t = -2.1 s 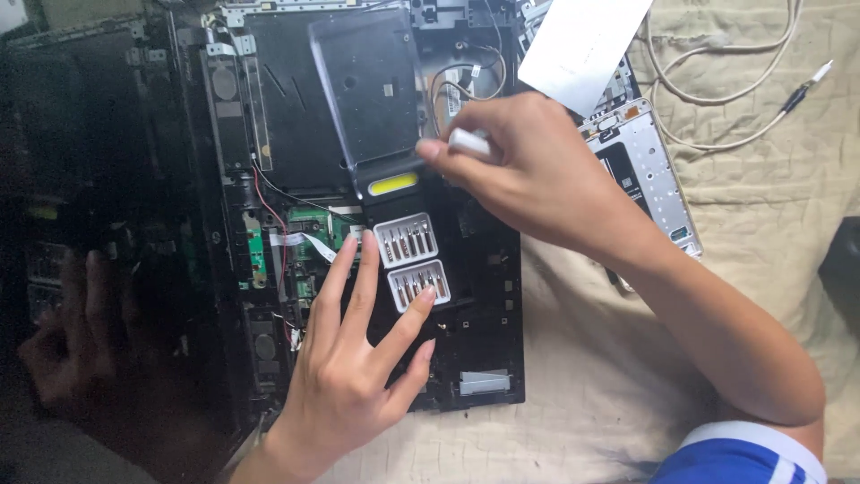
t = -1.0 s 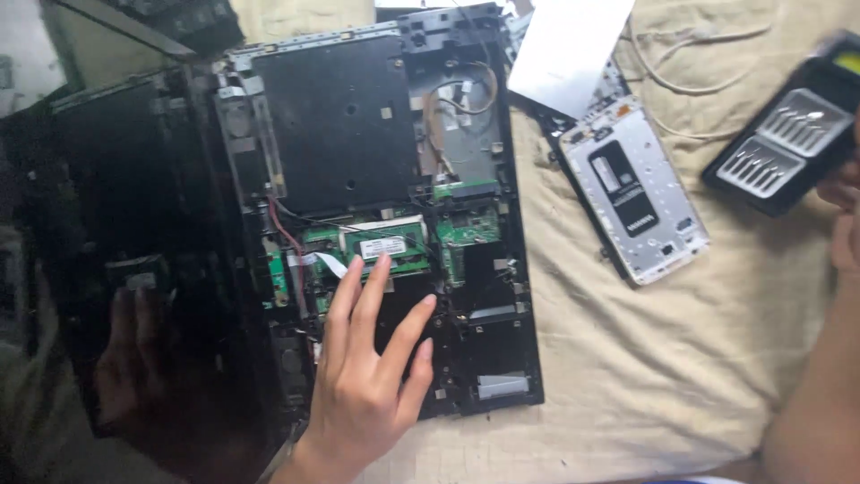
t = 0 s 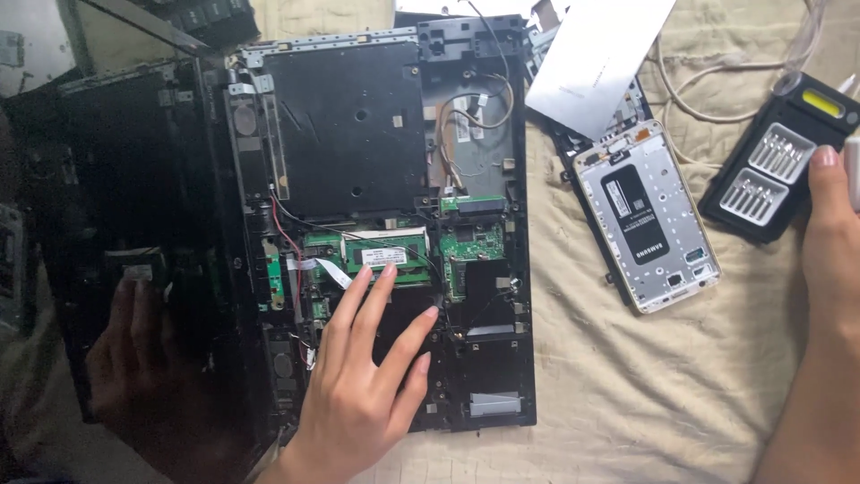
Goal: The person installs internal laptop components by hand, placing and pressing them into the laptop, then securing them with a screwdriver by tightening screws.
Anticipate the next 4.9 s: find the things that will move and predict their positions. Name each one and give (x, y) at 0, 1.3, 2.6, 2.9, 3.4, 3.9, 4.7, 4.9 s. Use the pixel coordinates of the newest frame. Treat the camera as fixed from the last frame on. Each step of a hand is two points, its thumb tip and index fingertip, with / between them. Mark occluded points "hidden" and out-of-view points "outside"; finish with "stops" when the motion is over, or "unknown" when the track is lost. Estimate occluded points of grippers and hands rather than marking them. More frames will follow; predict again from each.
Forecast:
white screwdriver handle: (853, 172) (829, 203) (813, 223) (810, 227) (818, 223) (832, 220) (809, 227) (809, 226)
right hand: (832, 159)/(808, 155) (791, 192)/(783, 187) (774, 210)/(783, 197) (762, 219)/(774, 202) (765, 213)/(772, 206) (779, 200)/(792, 205) (751, 214)/(764, 213) (754, 214)/(767, 214)

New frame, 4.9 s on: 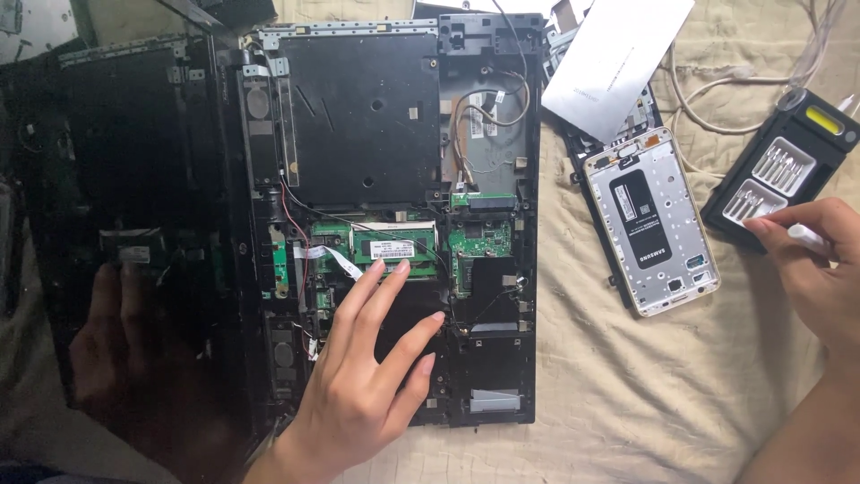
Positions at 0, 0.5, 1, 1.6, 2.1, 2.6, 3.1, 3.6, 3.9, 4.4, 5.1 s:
white screwdriver handle: (810, 241) (812, 241) (804, 251) (780, 256) (775, 253) (772, 252) (777, 255) (788, 260) (793, 259) (810, 273) (501, 272)
small metal screwdriver bit: (753, 221) (748, 222) (735, 234) (712, 240) (708, 240) (709, 240) (711, 242) (717, 237) (722, 234) (726, 258) (439, 269)
right hand: (757, 227)/(770, 228) (756, 223)/(774, 228) (749, 234)/(761, 239) (730, 235)/(742, 236) (726, 234)/(739, 238) (722, 234)/(735, 238) (726, 236)/(740, 244) (732, 234)/(750, 241) (738, 232)/(756, 242) (743, 255)/(756, 257) (459, 279)/(471, 290)

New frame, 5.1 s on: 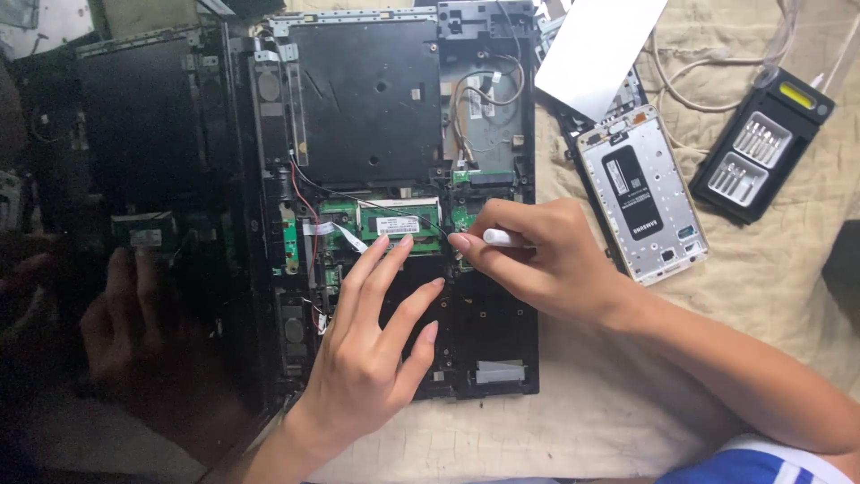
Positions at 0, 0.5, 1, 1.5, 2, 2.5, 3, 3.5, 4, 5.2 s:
white screwdriver handle: (507, 239) (495, 305) (480, 310) (473, 320) (476, 323) (473, 326) (471, 328) (470, 330) (468, 330) (535, 258)
small metal screwdriver bit: (447, 238) (440, 297) hidden hidden hidden hidden hidden hidden hidden (435, 323)
left hand: (433, 329)/(438, 284) (433, 328)/(438, 283) (440, 334)/(440, 284) (439, 332)/(440, 294) (444, 329)/(439, 301) (442, 330)/(438, 302) (443, 327)/(436, 303) (444, 327)/(434, 306) (443, 328)/(433, 307) (434, 328)/(427, 320)
right hand: (467, 247)/(478, 258) (455, 298)/(468, 302) (447, 297)/(462, 302) (444, 301)/(456, 307) (443, 307)/(455, 308) (440, 306)/(455, 308) (439, 308)/(450, 308) (436, 309)/(448, 309) (435, 311)/(446, 309) (444, 309)/(439, 305)

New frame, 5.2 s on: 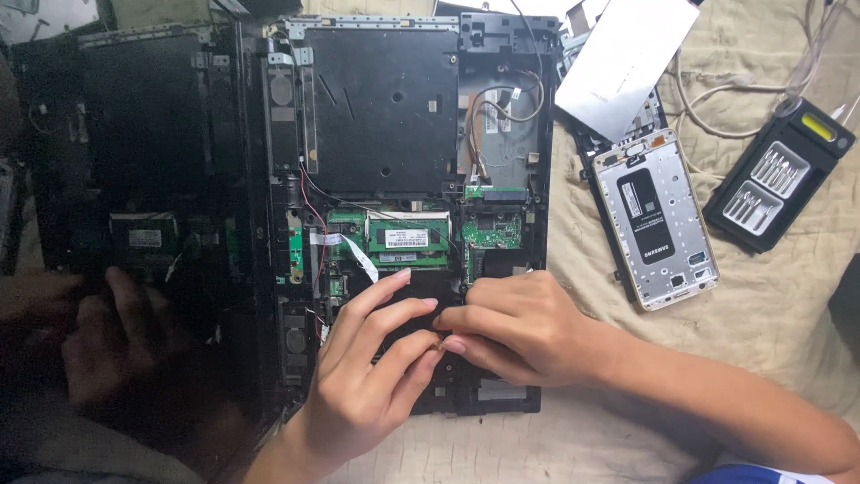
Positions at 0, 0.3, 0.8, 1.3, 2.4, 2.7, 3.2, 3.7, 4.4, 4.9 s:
white screwdriver handle: (549, 287) (571, 267) (754, 98) (734, 120) (452, 340) (443, 342) (458, 337) (452, 340) (441, 345) (436, 340)
small metal screwdriver bit: (441, 346) (438, 348) (442, 346) (443, 342) (421, 351) (421, 358) (407, 351) (413, 353) (421, 357) (425, 345)
left hand: (439, 350)/(433, 342) (439, 352)/(434, 344) (444, 353)/(440, 345) (444, 351)/(442, 342) (417, 349)/(421, 336) (425, 356)/(423, 342) (405, 348)/(406, 331) (397, 342)/(394, 329) (429, 367)/(415, 361) (416, 358)/(417, 348)
right hand: (451, 331)/(446, 327) (551, 289)/(525, 283) (803, 57)/(773, 74) (749, 72)/(729, 51) (469, 347)/(450, 323) (463, 340)/(436, 325) (466, 342)/(449, 327) (458, 342)/(442, 328) (450, 345)/(435, 335) (450, 340)/(434, 326)

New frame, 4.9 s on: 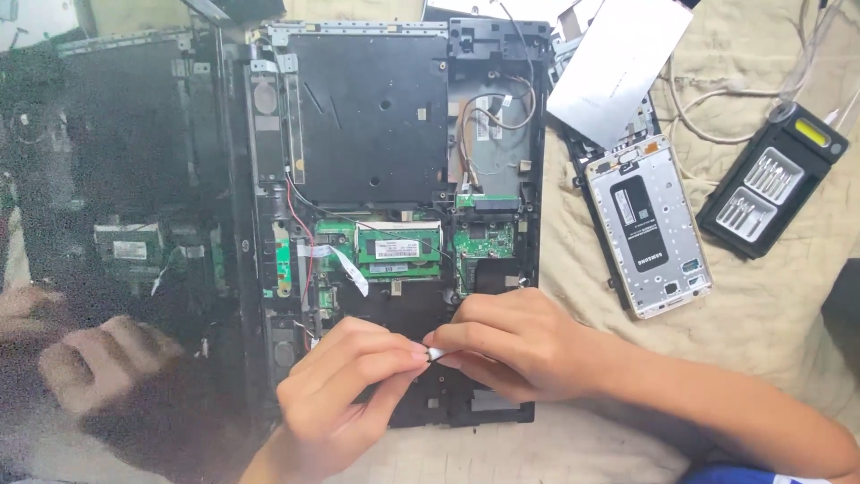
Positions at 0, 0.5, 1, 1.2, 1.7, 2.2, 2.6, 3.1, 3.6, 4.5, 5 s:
white screwdriver handle: (438, 352) (434, 350) (433, 353) (432, 354) (431, 355) (429, 357) (425, 352) (427, 348) (451, 341) (492, 328) (492, 329)
left hand: (419, 371)/(420, 362) (422, 358)/(416, 335) (424, 363)/(416, 323) (423, 363)/(419, 324) (421, 364)/(425, 329) stops

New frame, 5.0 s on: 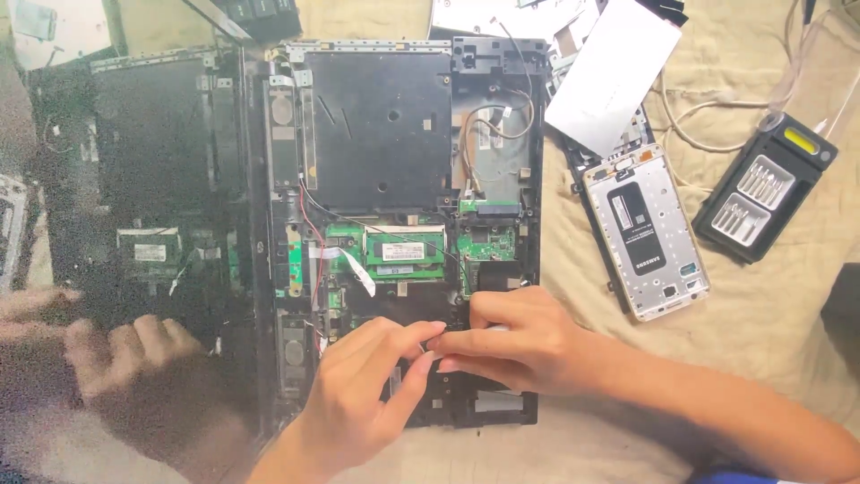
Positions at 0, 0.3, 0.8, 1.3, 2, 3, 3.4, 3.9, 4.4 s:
white screwdriver handle: (496, 328) (497, 327) (495, 328) (473, 311) (619, 174) hidden hidden hidden hidden
small metal screwdriver bit: (422, 347) (423, 346) (420, 343) (448, 316) (593, 179) hidden hidden hidden hidden
left hand: (427, 361)/(436, 328) (427, 359)/(436, 326) (425, 358)/(430, 316) (421, 360)/(428, 318) (428, 354)/(435, 308) (429, 352)/(435, 311) (427, 353)/(433, 310) (425, 354)/(420, 298) (423, 355)/(421, 301)
right hand: (446, 363)/(440, 347) (444, 361)/(440, 347) (445, 361)/(439, 344) (487, 322)/(480, 303) (630, 178)/(620, 176) (620, 168)/(602, 163) (618, 162)/(585, 125) (613, 170)/(586, 135) (613, 167)/(585, 139)

